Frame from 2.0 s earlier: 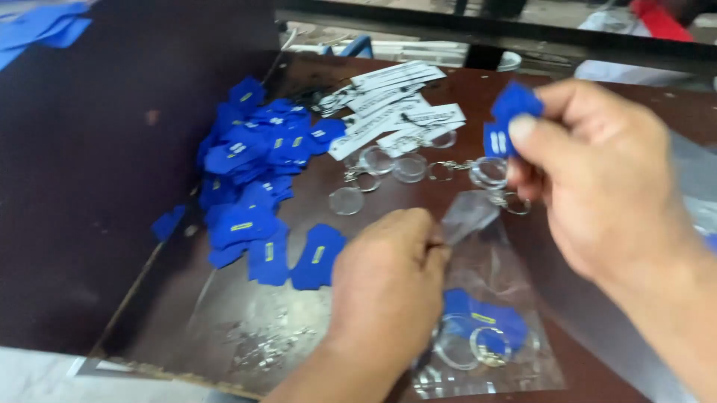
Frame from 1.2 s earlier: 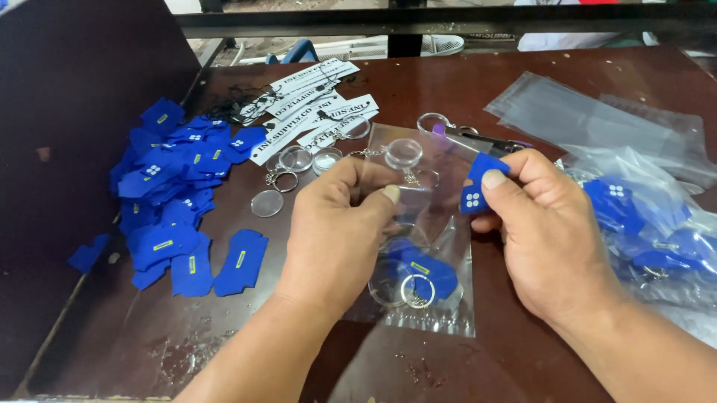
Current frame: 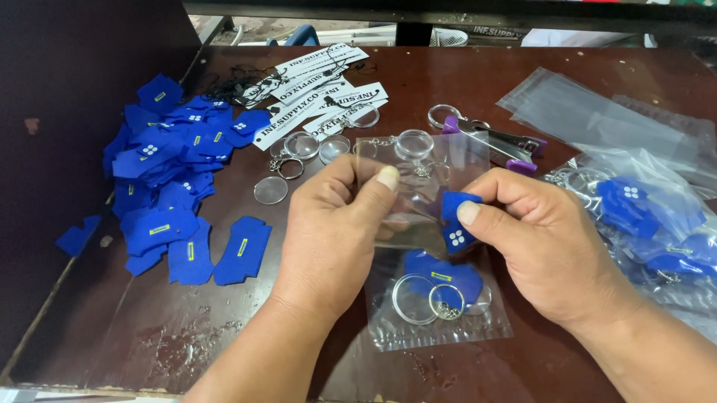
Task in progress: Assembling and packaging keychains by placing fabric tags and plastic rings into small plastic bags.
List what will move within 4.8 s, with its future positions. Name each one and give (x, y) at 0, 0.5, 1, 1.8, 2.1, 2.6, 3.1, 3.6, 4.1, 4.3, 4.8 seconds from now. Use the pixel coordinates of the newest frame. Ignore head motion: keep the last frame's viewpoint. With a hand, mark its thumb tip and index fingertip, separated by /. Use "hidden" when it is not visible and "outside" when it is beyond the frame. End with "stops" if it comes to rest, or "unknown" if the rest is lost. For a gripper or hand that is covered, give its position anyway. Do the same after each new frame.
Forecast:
clear plastic bag with keychain parts: (431, 241) (437, 247) (438, 255) (453, 277) (452, 272) (446, 269) (448, 267) (456, 285) (464, 294) (460, 292) (459, 288)
blue fabric tag with four white dots: (458, 222) (463, 213) (466, 207) (496, 183) (485, 193) (479, 194) (485, 188) (492, 202) (498, 205) stops
left hand: (392, 173)/(394, 191) (400, 182)/(405, 197) (417, 191)/(415, 200) (428, 225)/(430, 230) (421, 220)/(428, 225) (415, 219)/(421, 218) (415, 217)/(424, 211) (426, 227)/(435, 227) (435, 234)/(441, 234) (433, 230)/(437, 230) (431, 224)/(432, 228)
right hand: (459, 209)/(453, 226) (465, 202)/(455, 215) (470, 197)/(456, 206) (506, 176)/(502, 180) (494, 183)/(486, 187) (487, 188)/(483, 204) (491, 182)/(485, 193) (503, 202)/(486, 213) (502, 211)/(494, 208) (502, 215)/(497, 210) (505, 209)/(505, 200)

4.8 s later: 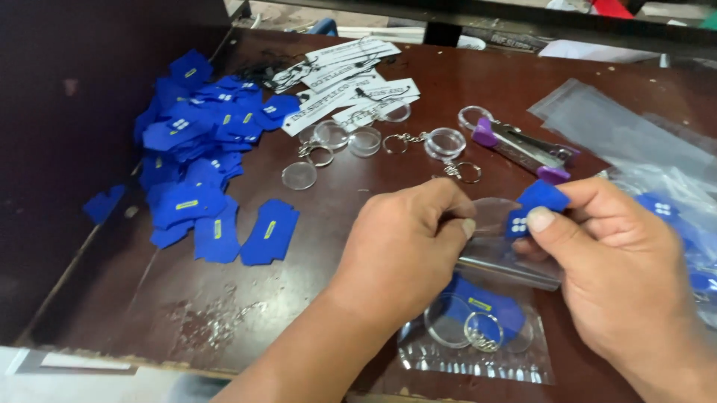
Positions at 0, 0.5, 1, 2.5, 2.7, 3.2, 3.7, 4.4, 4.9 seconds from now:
clear plastic bag with keychain parts: (484, 289) (483, 287) (483, 277) (473, 252) (474, 253) (477, 258) (474, 254) (475, 251) (468, 227)
blue fabric tag with four white dots: (531, 210) (538, 208) (543, 202) (554, 63) (511, 99) (501, 128) (503, 119) (506, 132) (520, 127)
left hand: (462, 222)/(462, 226) (460, 222)/(462, 230) (464, 208)/(470, 217) (440, 182)/(449, 197) (441, 181)/(448, 196) (442, 180)/(445, 199) (444, 179)/(445, 196) (440, 169)/(446, 179) (432, 154)/(439, 163)
right hand: (535, 214)/(536, 205) (538, 214)/(550, 206) (542, 207)/(550, 199) (565, 65)/(571, 55) (525, 98)/(529, 94) (512, 128)/(507, 127) (513, 120)/(513, 118) (509, 138)/(516, 128) (523, 133)/(531, 132)

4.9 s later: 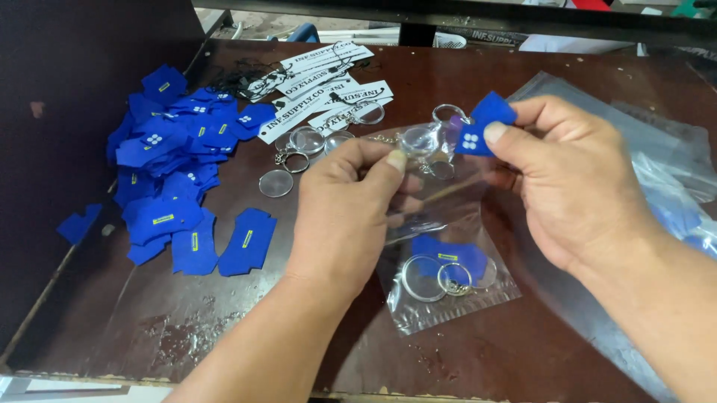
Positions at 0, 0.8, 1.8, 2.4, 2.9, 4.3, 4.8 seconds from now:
clear plastic bag with keychain parts: (439, 224) (438, 232) (440, 233) (441, 232) (442, 232) (432, 237) (433, 237)
blue fabric tag with four white dots: (483, 124) (441, 124) (446, 138) (445, 122) (441, 144) (416, 203) (437, 191)
left hand: (398, 155)/(406, 164) (401, 169)/(408, 167) (402, 172)/(412, 171) (401, 172)/(413, 169) (401, 174)/(413, 170) (396, 168)/(401, 166) (395, 168)/(400, 167)
right hand: (487, 129)/(493, 129) (445, 135)/(451, 124) (450, 140)/(448, 133) (454, 127)/(452, 119) (448, 145)/(441, 150) (433, 208)/(424, 188) (458, 197)/(446, 160)

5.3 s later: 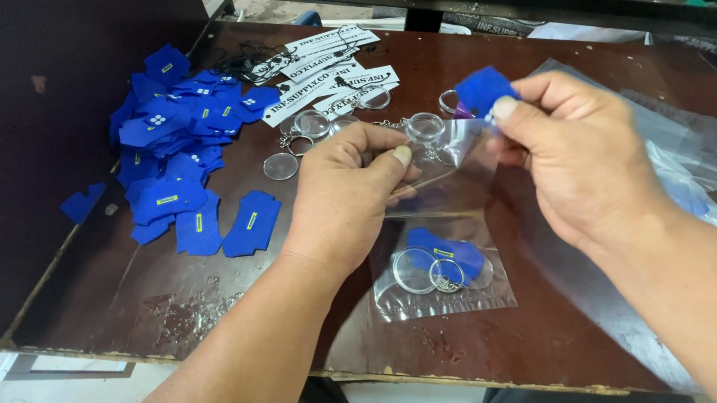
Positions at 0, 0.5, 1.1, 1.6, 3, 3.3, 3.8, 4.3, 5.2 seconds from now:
blue fabric tag with four white dots: (484, 93) (468, 75) (461, 88) (461, 89) (467, 93) (461, 116) (467, 96) (456, 122) (458, 120)
right hand: (494, 105)/(496, 106) (480, 79)/(482, 76) (473, 100)/(476, 97) (472, 102)/(475, 97) (477, 109)/(479, 106) (468, 128)/(469, 129) (476, 109)/(479, 106) (464, 133)/(464, 132) (470, 129)/(466, 128)

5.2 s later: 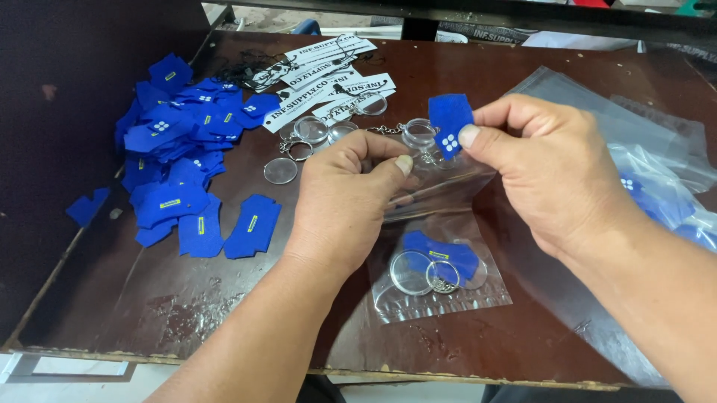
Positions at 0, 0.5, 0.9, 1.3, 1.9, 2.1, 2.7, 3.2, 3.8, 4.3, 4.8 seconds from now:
blue fabric tag with four white dots: (450, 125) (454, 114) (453, 131) (456, 110) (453, 133) (462, 114) (455, 126) (462, 105) (456, 118) (461, 116) (458, 127)
right hand: (461, 135)/(458, 134) (464, 126)/(463, 126) (463, 141)/(457, 138) (466, 123)/(464, 119) (462, 145)/(458, 136) (474, 121)/(472, 123) (465, 138)/(464, 137) (470, 120)/(472, 118) (467, 132)/(462, 137) (474, 127)/(469, 133) (470, 137)/(468, 144)

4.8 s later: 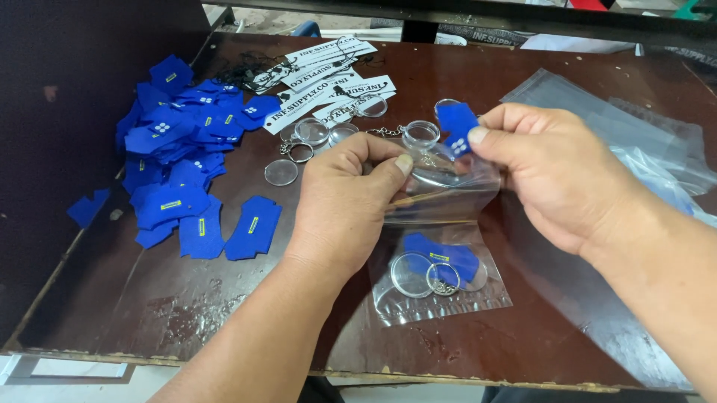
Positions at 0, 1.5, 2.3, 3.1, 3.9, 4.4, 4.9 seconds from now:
blue fabric tag with four white dots: (458, 129) (444, 118) (471, 102) (471, 116) (466, 107) (452, 127) (456, 116)
right hand: (470, 139)/(468, 146) (456, 127)/(456, 130) (483, 112)/(485, 114) (483, 121)/(483, 130) (478, 116)/(475, 126) (464, 136)/(461, 144) (469, 125)/(468, 126)

